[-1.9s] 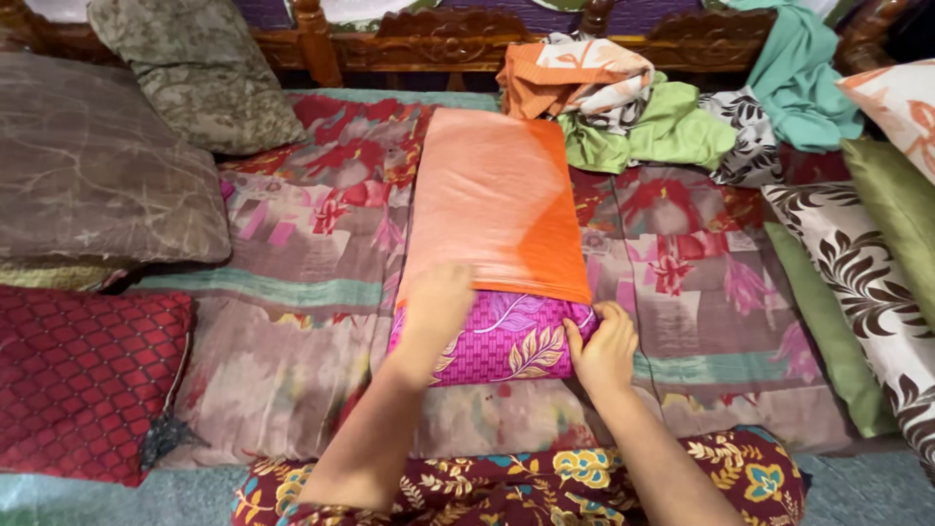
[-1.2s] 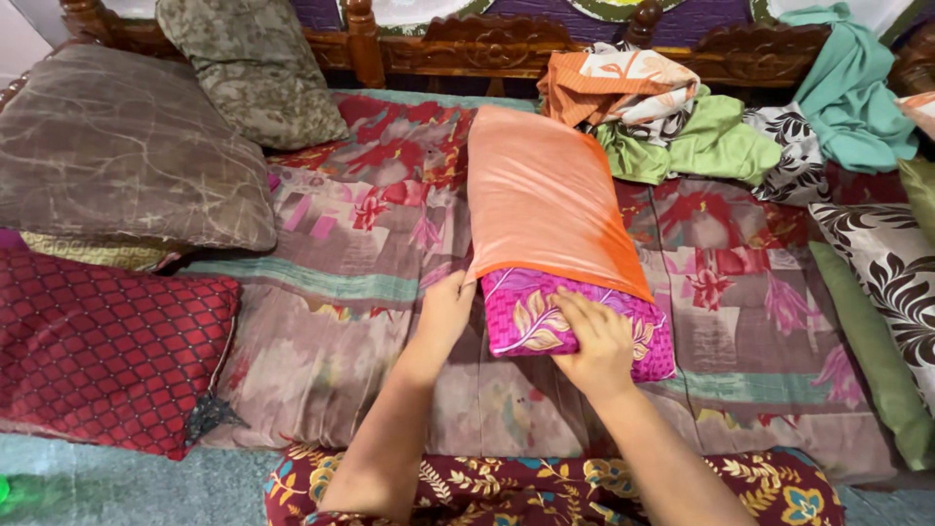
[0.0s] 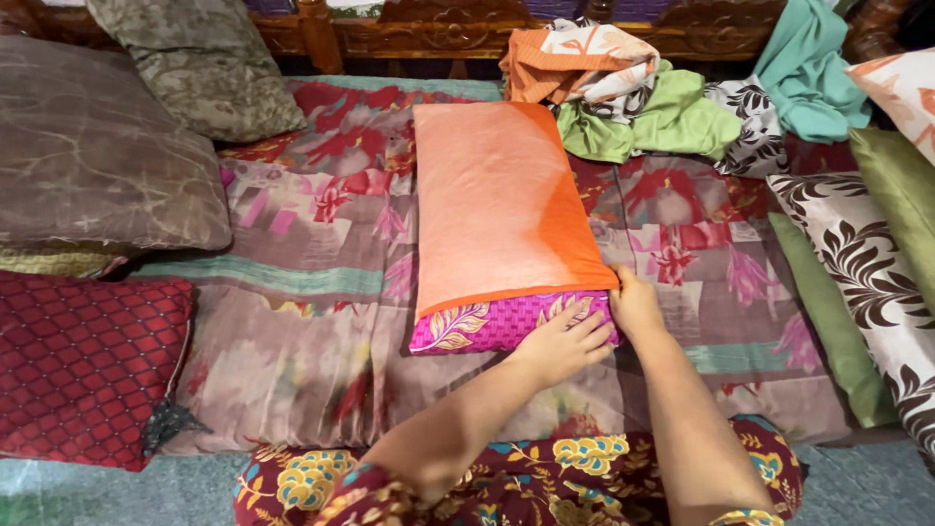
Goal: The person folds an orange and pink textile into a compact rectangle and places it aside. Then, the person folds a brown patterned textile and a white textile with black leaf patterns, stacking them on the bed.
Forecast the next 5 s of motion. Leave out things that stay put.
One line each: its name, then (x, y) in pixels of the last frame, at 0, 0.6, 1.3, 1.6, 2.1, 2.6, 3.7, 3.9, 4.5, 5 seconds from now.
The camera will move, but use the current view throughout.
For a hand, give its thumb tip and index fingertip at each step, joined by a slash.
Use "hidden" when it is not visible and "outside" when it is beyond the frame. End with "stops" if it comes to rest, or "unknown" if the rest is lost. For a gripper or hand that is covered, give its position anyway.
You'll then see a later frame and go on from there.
orange and pink pillowcase: (500, 205) (494, 215) (499, 212) (500, 212) (498, 208) (495, 210) (465, 173) (467, 182) (461, 213) (474, 218)
magenta leaf-patterned pillow: (500, 324) (451, 334) (483, 328) (496, 325) (549, 307) (495, 315) (435, 265) (441, 269) (458, 325) (404, 320)
left hand: (582, 358)/(606, 340) (583, 299)/(583, 272) (408, 302)/(400, 287) (407, 303)/(404, 299) (413, 329)/(403, 328) (452, 332)/(445, 325) (462, 301)/(464, 296) (465, 313)/(467, 306) (502, 373)/(521, 334) (523, 320)/(520, 296)
right hand: (614, 285)/(610, 265) (595, 338)/(609, 342) (548, 346)/(560, 346) (458, 375)/(430, 352) (447, 292)/(442, 274) (517, 325)/(504, 299) (466, 256)/(472, 225) (475, 247)/(476, 225) (559, 312)/(569, 299) (538, 366)/(555, 363)

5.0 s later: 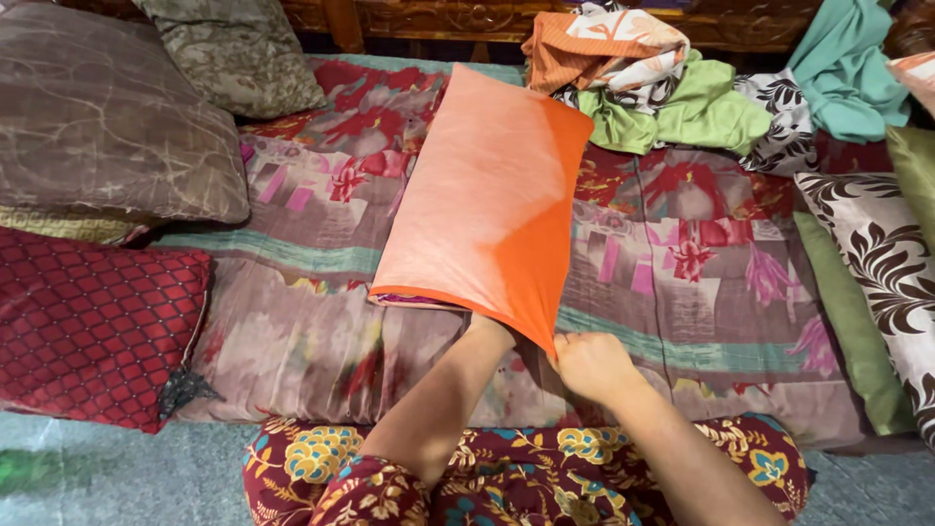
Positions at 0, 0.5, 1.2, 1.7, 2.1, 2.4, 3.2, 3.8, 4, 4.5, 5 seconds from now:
orange and pink pillowcase: (489, 202) (491, 201) (486, 184) (487, 183) (495, 190) (495, 193) (491, 203) (491, 195) (499, 198) (494, 192) (492, 193)
magenta leaf-patterned pillow: (416, 301) (489, 313) (500, 266) (505, 268) (515, 287) (516, 300) (430, 312) (526, 295) (562, 305) hidden hidden
left hand: (536, 306)/(533, 282) (467, 318)/(475, 279) (458, 245)/(475, 228) (468, 246)/(481, 217) (484, 283)/(489, 241) (477, 294)/(476, 269) (412, 303)/(395, 289) (411, 326)/(401, 326) (417, 324)/(408, 324) (504, 332)/(496, 316) (490, 328)/(484, 319)
right hand: (549, 352)/(566, 350) (544, 338)/(560, 333) (484, 291)/(480, 271) (487, 306)/(501, 289) (514, 318)/(526, 306) (520, 325)/(519, 309) (463, 320)/(451, 289) (435, 275)/(423, 254) (462, 302)/(464, 282) (512, 300)/(516, 295) (499, 315)/(499, 306)

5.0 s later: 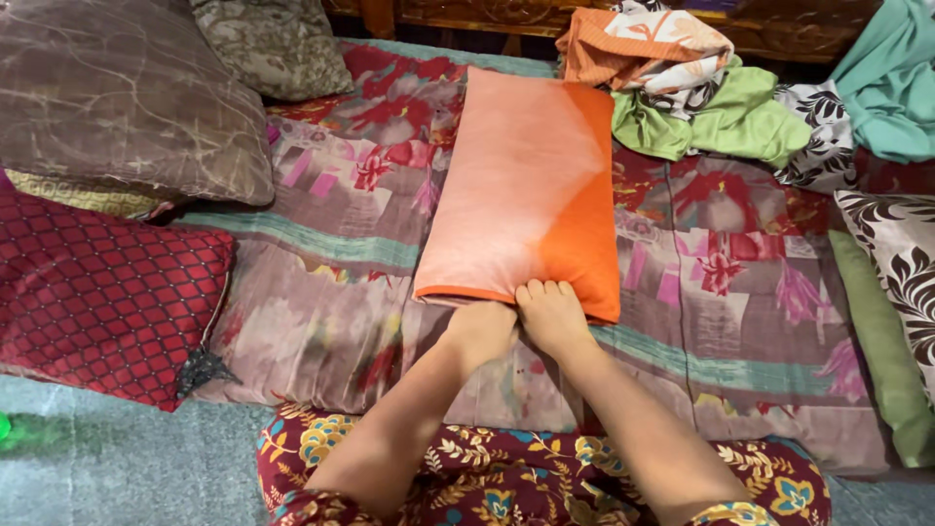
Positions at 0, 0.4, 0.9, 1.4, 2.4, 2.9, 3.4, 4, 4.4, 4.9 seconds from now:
orange and pink pillowcase: (526, 190) (530, 186) (539, 174) (640, 81) (580, 261) (609, 265) (595, 268) (579, 270) (591, 263) (602, 263)
left hand: (515, 326)/(509, 316) (494, 308)/(500, 284) (512, 272)/(515, 251) (456, 243)/(440, 228) (575, 225)/(551, 183) (571, 257)/(560, 211) (578, 251)/(562, 207) (577, 251)/(561, 206) (577, 246)/(559, 202) (572, 243)/(558, 201)
right hand: (526, 313)/(526, 304) (510, 322)/(523, 292) (535, 249)/(531, 222) outside (731, 251)/(737, 251) (534, 204)/(547, 182) (668, 206)/(683, 190) (736, 237)/(750, 237) (740, 225)/(771, 215) (609, 252)/(637, 218)

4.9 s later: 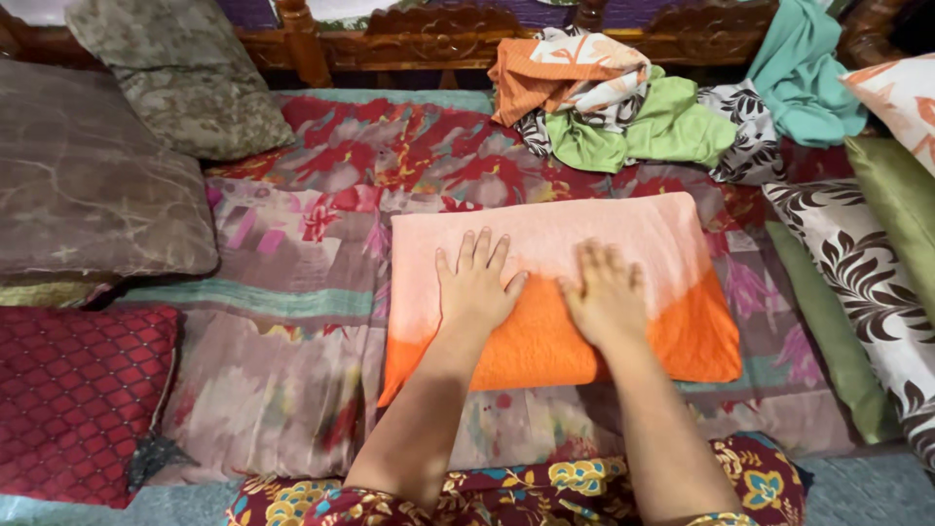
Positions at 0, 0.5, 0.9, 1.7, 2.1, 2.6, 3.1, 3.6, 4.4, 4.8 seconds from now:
left hand: (523, 275)/(504, 234) (521, 271)/(502, 233) (611, 337)/(611, 315) (460, 243)/(435, 220) (407, 256)/(383, 242) (549, 281)/(527, 240) (543, 284)/(525, 242) stops
right hand: (560, 280)/(584, 243) (704, 293)/(727, 288) (573, 257)/(577, 229) (561, 266)/(575, 233) (563, 266)/(577, 233) unknown

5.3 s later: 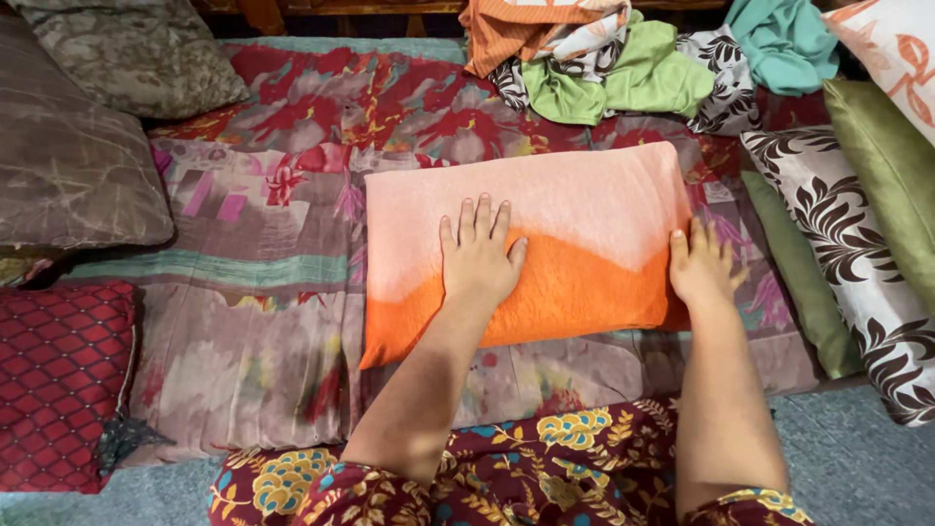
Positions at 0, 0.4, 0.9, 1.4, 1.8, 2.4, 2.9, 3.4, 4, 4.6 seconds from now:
orange and pink pillowcase: (526, 248) (535, 253) (534, 254) (525, 251) (533, 250) (726, 260) (731, 288) (738, 284) (718, 275) (722, 276)
magenta leaf-patterned pillow: hidden hidden hidden hidden hidden (879, 397) (891, 422) outside (920, 403) (923, 404)
left hand: (522, 245)/(504, 203) (518, 249)/(500, 211) (517, 247)/(502, 206) (486, 250)/(461, 208) (385, 274)/(390, 267) (661, 220)/(597, 174) (671, 281)/(608, 231) (746, 200)/(721, 148) (703, 192)/(685, 149) (684, 192)/(666, 153)
right hand: (671, 230)/(694, 212) (504, 208)/(506, 183) (611, 174)/(639, 158) (670, 223)/(694, 249) (687, 236)/(682, 253) (789, 374)/(776, 362) (814, 410)/(825, 421) (742, 234)/(788, 205) (713, 249)/(751, 218) (716, 248)/(755, 218)

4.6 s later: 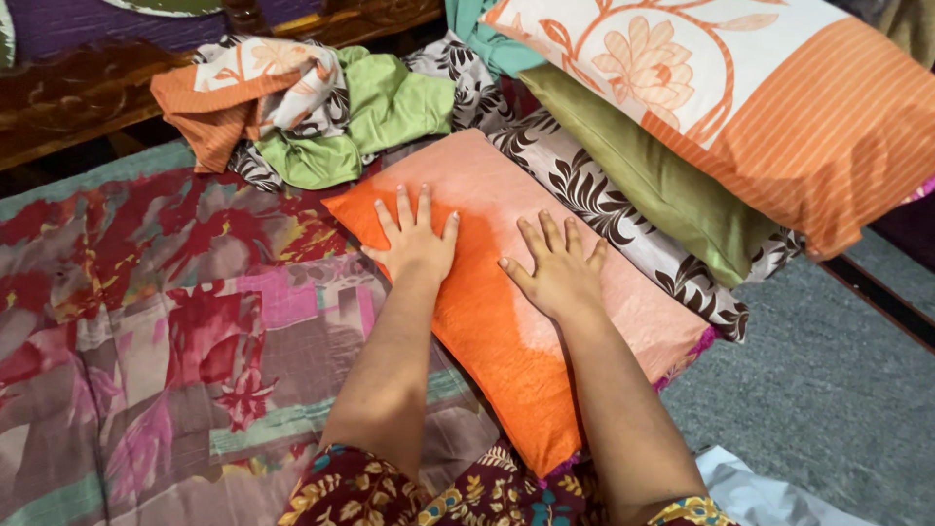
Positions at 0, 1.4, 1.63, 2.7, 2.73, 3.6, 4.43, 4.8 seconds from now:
orange and pink pillowcase: (514, 289) (523, 277) (522, 276) (435, 278) stops
magenta leaf-patterned pillow: (698, 345) (705, 343) (703, 344) (626, 458) (626, 458) hidden hidden hidden
left hand: (455, 217)/(424, 185) (528, 235)/(510, 197) (519, 241)/(492, 200) (260, 391)/(208, 374) (246, 400)/(192, 385) outside outside outside/(35, 473)
right hand: (501, 263)/(524, 218) (531, 249)/(530, 215) (530, 250)/(530, 216) (340, 353)/(356, 294) (320, 367)/(335, 307) (189, 479)/(185, 424) (200, 474)/(195, 420) (197, 479)/(196, 422)

